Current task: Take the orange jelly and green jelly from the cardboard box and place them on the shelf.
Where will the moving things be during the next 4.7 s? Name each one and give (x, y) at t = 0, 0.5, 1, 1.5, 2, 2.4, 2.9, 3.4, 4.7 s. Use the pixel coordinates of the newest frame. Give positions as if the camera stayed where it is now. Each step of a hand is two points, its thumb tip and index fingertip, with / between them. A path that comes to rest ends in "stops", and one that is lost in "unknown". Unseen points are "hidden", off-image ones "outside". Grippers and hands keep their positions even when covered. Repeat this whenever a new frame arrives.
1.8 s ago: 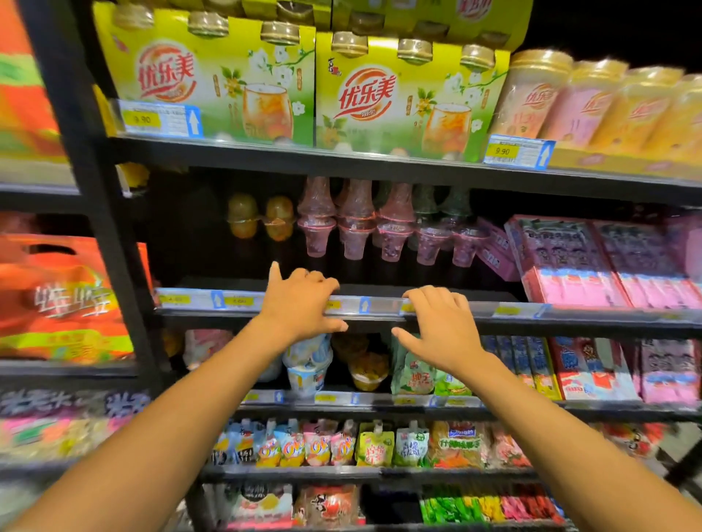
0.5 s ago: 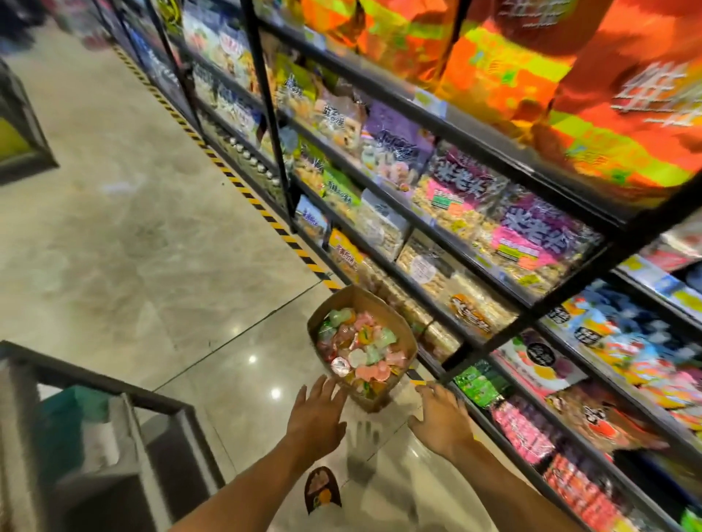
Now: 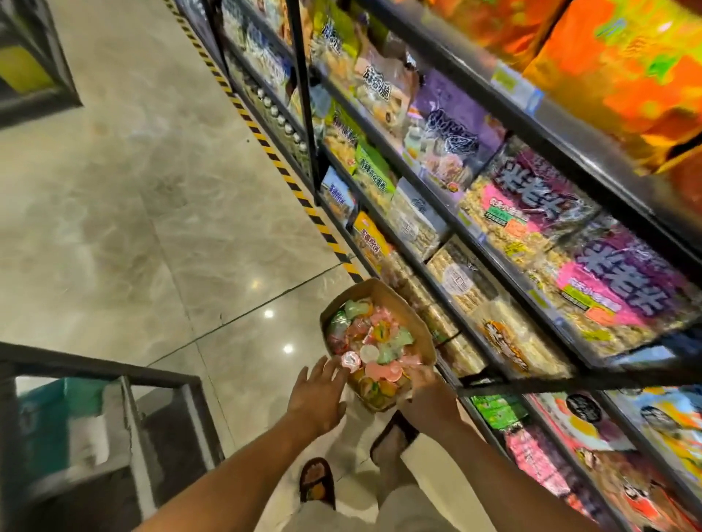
clear jelly cup with red-rimmed lid: hidden hidden hidden (344, 326) (335, 313) (314, 313) (313, 318) (300, 276) outside
green jelly cup: (355, 308) (355, 308) (355, 308) (355, 308) (355, 308) (349, 311) (353, 320) (376, 297) outside
left hand: (347, 401)/(346, 363) (357, 346)/(355, 321) (361, 332)/(351, 313) (350, 340)/(336, 326) (346, 315)/(331, 307) (310, 303)/(318, 309) (308, 309)/(319, 316) (300, 261)/(310, 272) outside
right hand: (402, 401)/(406, 376) (401, 342)/(400, 329) (387, 359)/(387, 363) (387, 348)/(391, 344) (372, 330)/(377, 325) (345, 316)/(355, 305) (347, 327)/(361, 316) (363, 294)/(394, 295) unknown

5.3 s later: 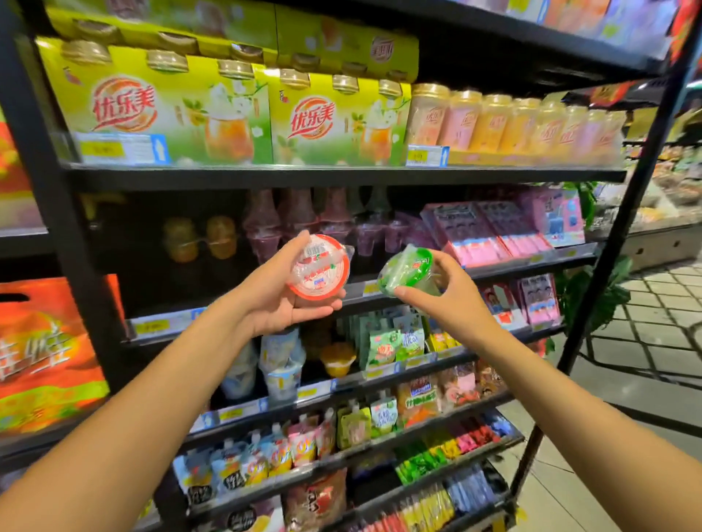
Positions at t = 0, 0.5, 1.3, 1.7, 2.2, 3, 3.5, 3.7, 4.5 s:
clear jelly cup with red-rimmed lid: (318, 268) (340, 245) (355, 248) (356, 265) (351, 268) (351, 268) (379, 259) (401, 246) (400, 210)
green jelly cup: (407, 272) (407, 232) (402, 244) (389, 215) (367, 205) (365, 205) (380, 204) stops
left hand: (310, 232)/(334, 269) (330, 222)/(346, 235) (360, 244)/(359, 220) (364, 267)/(356, 246) (362, 269)/(351, 250) (363, 270)/(353, 248) (389, 263)/(376, 245) (411, 252)/(398, 242) (418, 280)/(389, 275)
right hand: (395, 287)/(412, 254) (400, 241)/(406, 224) (406, 248)/(412, 246) (388, 214)/(393, 200) (368, 201)/(372, 188) (363, 206)/(366, 193) (391, 222)/(393, 224) (401, 242)/(418, 243) (402, 198)/(404, 193)

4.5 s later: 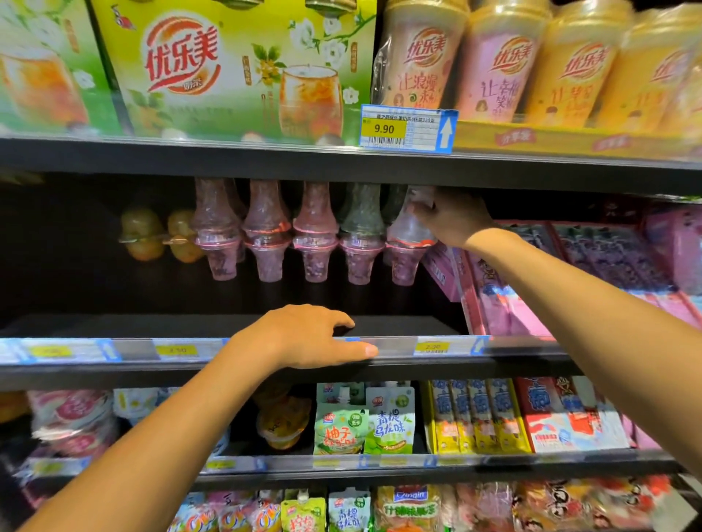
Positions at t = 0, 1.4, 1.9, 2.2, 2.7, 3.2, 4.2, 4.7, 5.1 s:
clear jelly cup with red-rimmed lid: (412, 223) (408, 215) (410, 215) (416, 215) (408, 211) (407, 212) (407, 215) (364, 221) hidden
left hand: (378, 349)/(357, 325) (377, 349)/(357, 324) (378, 350)/(358, 324) (377, 349)/(356, 325) (378, 348)/(355, 326) (377, 349)/(355, 325) (374, 349)/(353, 326) (231, 397)/(221, 324) outside
right hand: (411, 205)/(423, 198) (397, 227)/(417, 190) (400, 249)/(421, 173) (408, 236)/(425, 187) (415, 201)/(420, 198) (402, 216)/(418, 192) (403, 248)/(415, 224) (252, 343)/(264, 305) outside

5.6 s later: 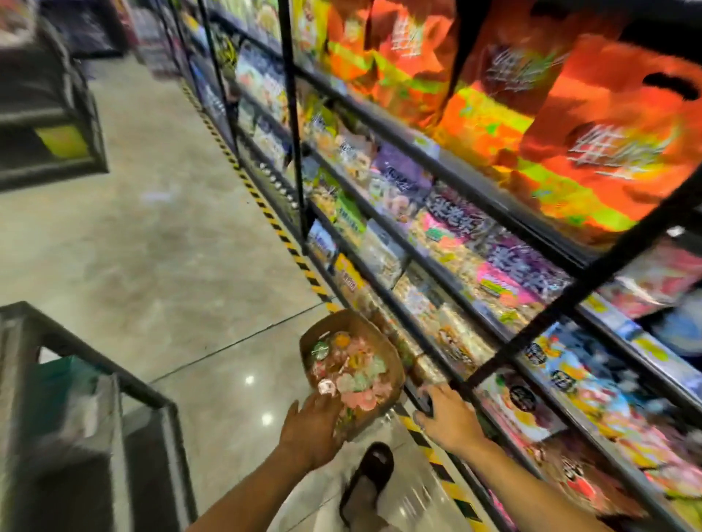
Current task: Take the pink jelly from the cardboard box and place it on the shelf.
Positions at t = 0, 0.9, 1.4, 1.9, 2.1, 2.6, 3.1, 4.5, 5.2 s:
clear jelly cup with red-rimmed lid: (327, 387) (327, 387) (327, 387) (329, 382) (330, 380) (332, 374) (332, 376) (359, 290) (641, 349)
pink jelly cup: (353, 399) (353, 399) (353, 399) (353, 399) (353, 399) (351, 387) (349, 399) (406, 335) outside
left hand: (346, 434)/(342, 398) (329, 382)/(331, 373) (331, 388)/(336, 377) (330, 392)/(334, 382) (331, 394)/(334, 379) (327, 382)/(335, 364) (333, 385)/(336, 367) (359, 304)/(367, 280) (635, 379)/(669, 335)
right hand: (413, 411)/(419, 392) (356, 381)/(359, 379) (354, 391)/(356, 393) (357, 399)/(359, 393) (358, 399)/(360, 392) (361, 389)/(359, 388) (355, 396)/(356, 393) (408, 330)/(418, 333) outside

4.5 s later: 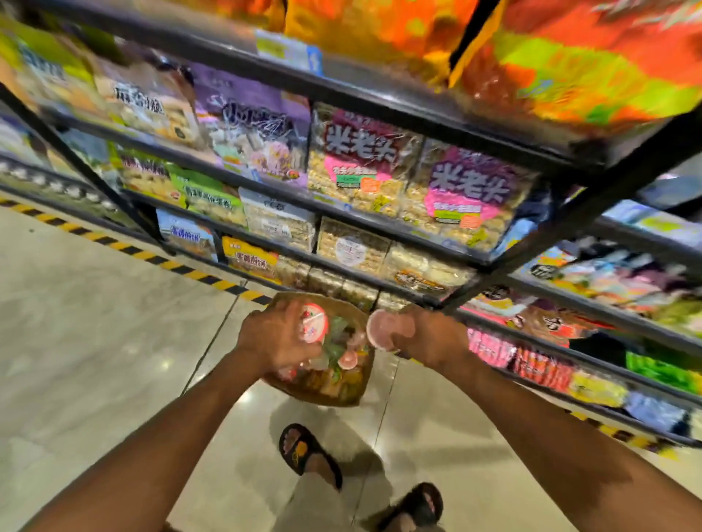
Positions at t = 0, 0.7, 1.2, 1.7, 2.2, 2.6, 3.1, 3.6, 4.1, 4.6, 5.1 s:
clear jelly cup with red-rimmed lid: (311, 326) outside hidden outside outside outside outside outside outside outside outside
pink jelly cup: (389, 329) outside outside outside outside outside outside outside outside outside outside
left hand: (328, 347)/(308, 299) outside outside outside outside outside outside outside outside outside outside
right hand: (397, 333)/(405, 323) outside outside outside outside outside outside outside outside outside outside

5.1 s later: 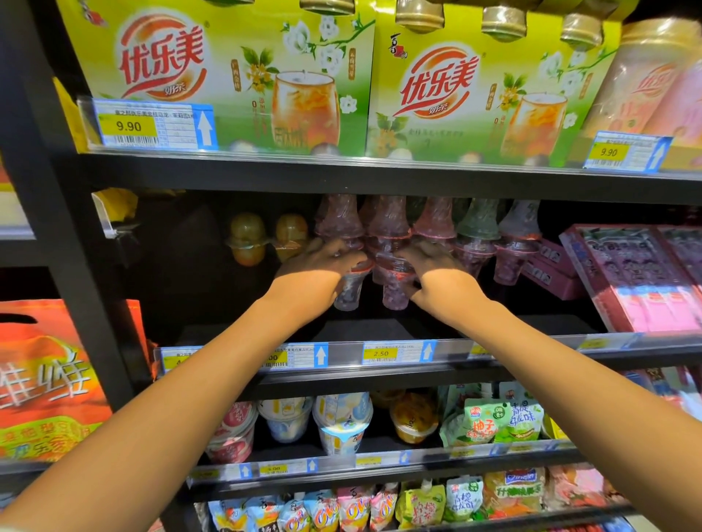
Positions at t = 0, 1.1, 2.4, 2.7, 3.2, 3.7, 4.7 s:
clear jelly cup with red-rimmed lid: (350, 283) (362, 300) hidden hidden hidden hidden hidden
pink jelly cup: (396, 282) (420, 300) hidden hidden hidden hidden hidden
left hand: (342, 284)/(363, 254) (305, 508)/(291, 449) unknown
right hand: (410, 290)/(401, 255) (377, 463)/(365, 426) outside outside outside outside outside

